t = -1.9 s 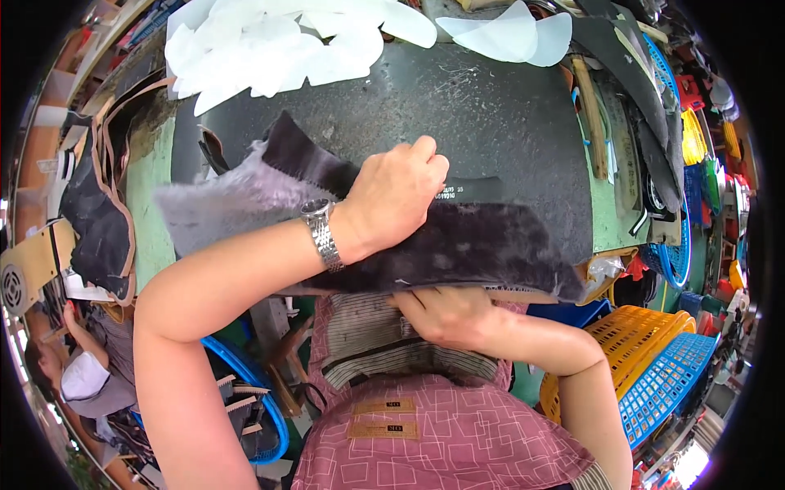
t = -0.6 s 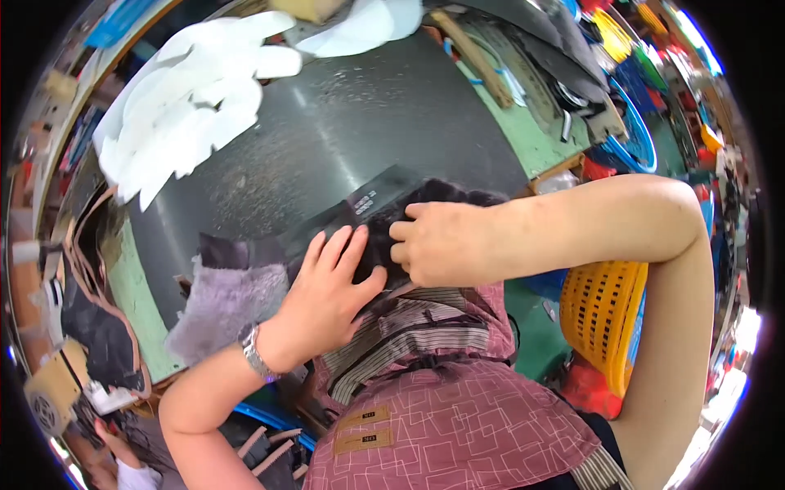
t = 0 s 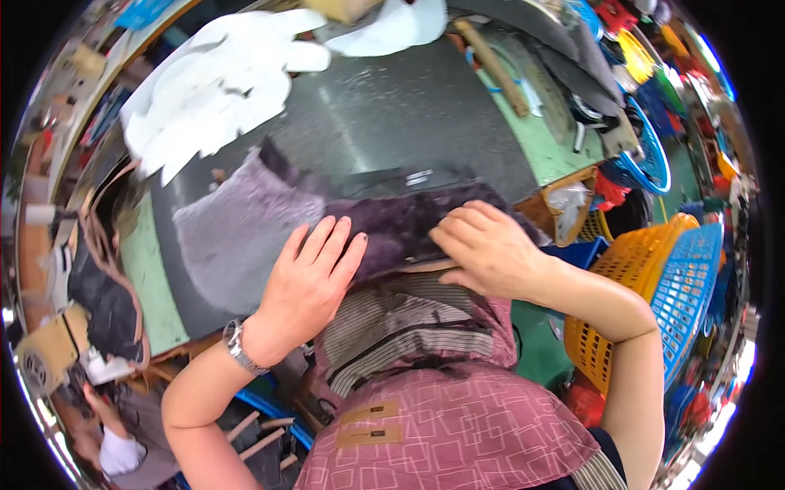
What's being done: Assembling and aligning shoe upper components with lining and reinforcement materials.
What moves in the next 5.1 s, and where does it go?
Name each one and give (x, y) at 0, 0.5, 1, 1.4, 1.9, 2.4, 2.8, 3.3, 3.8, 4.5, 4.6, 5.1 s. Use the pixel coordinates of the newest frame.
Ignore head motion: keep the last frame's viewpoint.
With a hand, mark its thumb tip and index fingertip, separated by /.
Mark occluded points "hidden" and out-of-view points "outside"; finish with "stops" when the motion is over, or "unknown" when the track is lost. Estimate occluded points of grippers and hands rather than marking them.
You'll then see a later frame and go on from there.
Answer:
black shoe upper with grey fur lining: (350, 233) (307, 256) (314, 241) (309, 237) (295, 234) (472, 291) (469, 276) (483, 282) (477, 278) (576, 254) (566, 222) (488, 157)
left hand: (342, 278)/(361, 241) (224, 274)/(230, 261) (227, 240)/(221, 234) (237, 265)/(220, 267) (228, 231)/(206, 227) (398, 270)/(416, 265) (448, 269)/(450, 260) (493, 285)/(512, 276) (458, 289)/(465, 250) (492, 272)/(483, 193) (515, 282)/(519, 222) (380, 222)/(408, 189)
right hand: (451, 278)/(433, 234) (330, 266)/(322, 212) (322, 282)/(302, 263) (307, 287)/(267, 242) (303, 275)/(285, 260) (518, 232)/(521, 225) (497, 229)/(495, 239) (525, 235)/(510, 238) (505, 243)/(514, 231) (632, 272)/(619, 244) (640, 233)/(621, 208) (585, 81)/(573, 75)

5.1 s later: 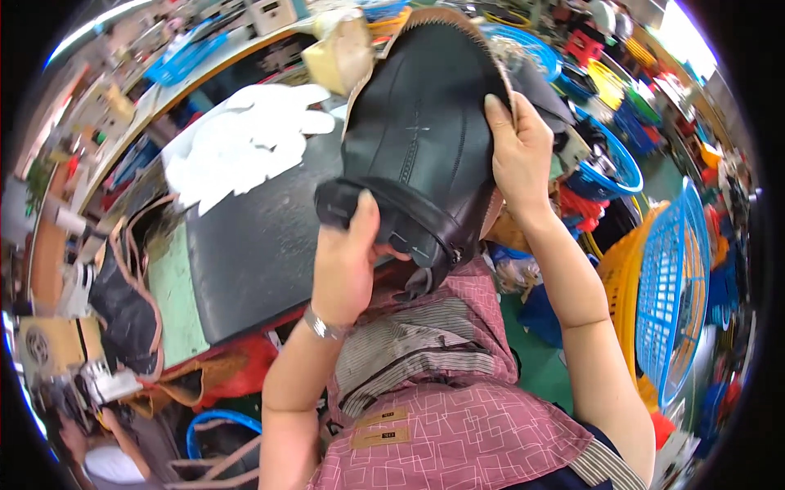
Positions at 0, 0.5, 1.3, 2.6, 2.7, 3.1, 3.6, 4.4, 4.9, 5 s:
black shoe upper with grey fur lining: (423, 153) (250, 195) (166, 436) hidden hidden hidden (184, 451) stops
black shoe upper with tan trim: (125, 306) (125, 306) (125, 306) (114, 291) (115, 193) (366, 226) (323, 220) (357, 230) (357, 224) (367, 227)
pale blue crescent toe reinforcement: hidden hidden hidden (364, 98) (374, 99) (377, 96) (322, 132) (281, 270) (213, 291) (213, 291)
left hand: (367, 199)/(386, 187) (286, 297)/(278, 293) (179, 461)/(191, 469) (86, 292)/(83, 291) (111, 273)/(106, 262) (379, 262)/(373, 244) (236, 215)/(260, 223) (278, 263)/(273, 245) (394, 292)/(401, 232) (398, 280)/(407, 230)
right hand: (485, 100)/(484, 100) (287, 143)/(282, 139) (253, 338)/(252, 340) (408, 116)/(404, 104) (395, 105)/(385, 93) (383, 103)/(384, 101) (403, 129)/(400, 124) (330, 274)/(322, 255) (287, 147)/(293, 136) (276, 138)/(280, 127)

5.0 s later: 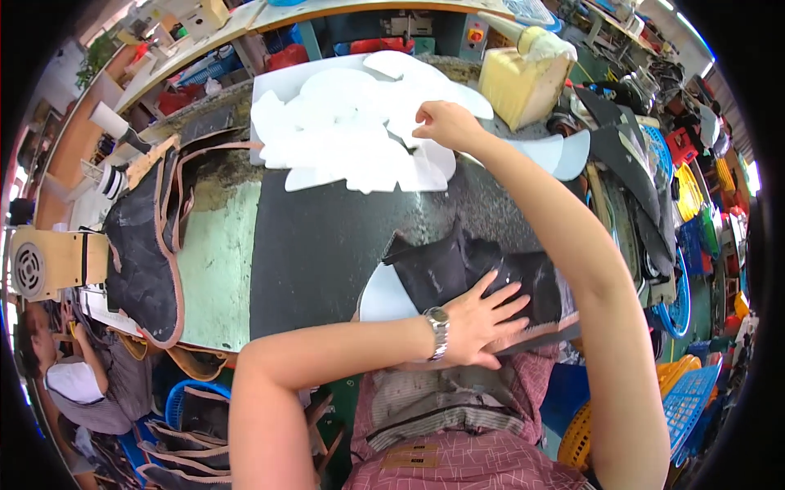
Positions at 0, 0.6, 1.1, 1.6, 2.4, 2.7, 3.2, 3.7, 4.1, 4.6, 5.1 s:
black shoe upper with tan trim: (472, 282) (394, 294) (394, 294) (394, 294) (394, 294) (394, 294) (393, 333) (381, 324) (548, 229) (514, 364) (517, 191)
pale blue crescent toe reinforcement: (384, 298) (384, 298) (384, 298) (384, 298) (384, 298) (384, 298) (289, 333) (288, 333) (402, 367) (497, 397) (555, 409)
white notched heel reinforcement: hidden (325, 113) (311, 129) (479, 146) (463, 319) (462, 321) (457, 338) (455, 334) (493, 336) (591, 336) hidden
left hand: (495, 365)/(525, 320) (330, 137)/(313, 124) (274, 127)/(270, 134) (395, 211)/(388, 180) (417, 321)/(409, 286) (415, 324)/(425, 296) (455, 357)/(461, 346) (457, 363)/(449, 356) (568, 342)/(555, 283) (544, 325)/(541, 319) (544, 223)/(580, 211)
right hand: (415, 134)/(423, 121) (351, 120)/(349, 115) (343, 142)/(335, 132) (506, 141)/(491, 134) (497, 304)/(492, 294) (492, 309)/(496, 302) (465, 371)/(472, 339) (493, 363)/(481, 339) (602, 287)/(620, 267) (606, 383)/(642, 393) (672, 232)/(631, 192)

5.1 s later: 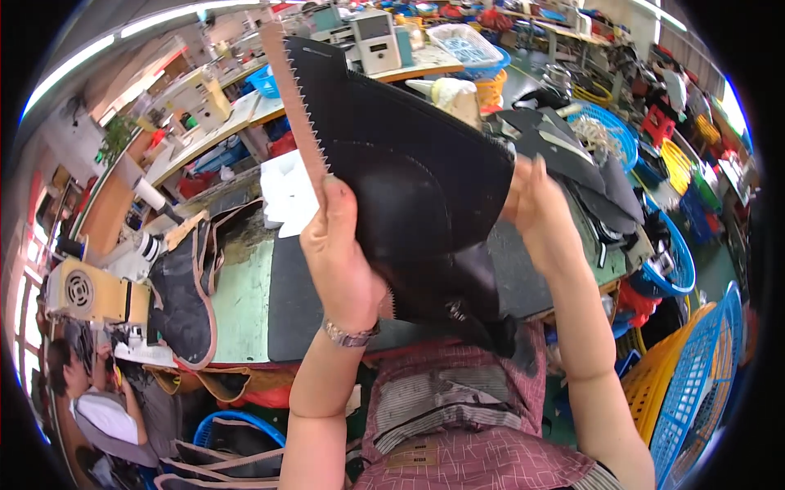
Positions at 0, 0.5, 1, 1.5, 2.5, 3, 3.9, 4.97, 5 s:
black shoe upper with tan trim: (399, 190) (540, 263) (604, 252) (619, 237) (438, 373) (429, 373) (431, 373) (430, 411) (432, 407)
pale blue crescent toe reinforcement: (512, 351) (573, 362) hidden hidden hidden hidden hidden hidden hidden
dark grey fur-backed lining: (558, 145) (558, 145) (608, 172) (466, 234) (467, 268) (461, 268) (434, 270) (459, 274) (461, 274)
left hand: (333, 178)/(378, 175) (432, 156)/(453, 156) (583, 145)/(581, 143) (447, 297)/(459, 270) (357, 279)/(401, 313) (392, 334)/(398, 338) (372, 403)/(379, 371) (374, 379)/(385, 368) (373, 382)/(386, 372)
right hand: (515, 166)/(487, 161) (589, 251)/(582, 246) (608, 227)/(605, 221) (637, 201)/(632, 196) (420, 340)/(421, 340) (416, 337)/(426, 321) (429, 340)/(434, 330) (443, 370)/(454, 356) (439, 368)/(451, 354)

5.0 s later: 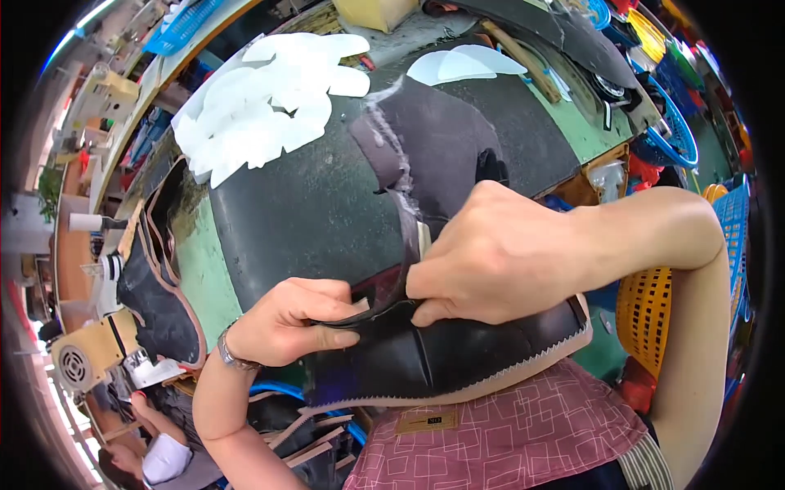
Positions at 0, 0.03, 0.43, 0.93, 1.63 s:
black shoe upper with tan trim: (442, 349) (443, 342) (415, 352) (455, 323) (431, 306)
dark grey fur-backed lining: (429, 165) (432, 164) (425, 187) (428, 157) (411, 153)
left hand: (356, 343)/(365, 325) (356, 348)/(367, 330) (368, 316)/(350, 302) (389, 306)/(359, 294) (409, 285)/(370, 259)
right hand: (443, 314)/(453, 289) (437, 312)/(448, 284) (472, 315)/(497, 292) (442, 285)/(455, 258) (455, 267)/(461, 241)

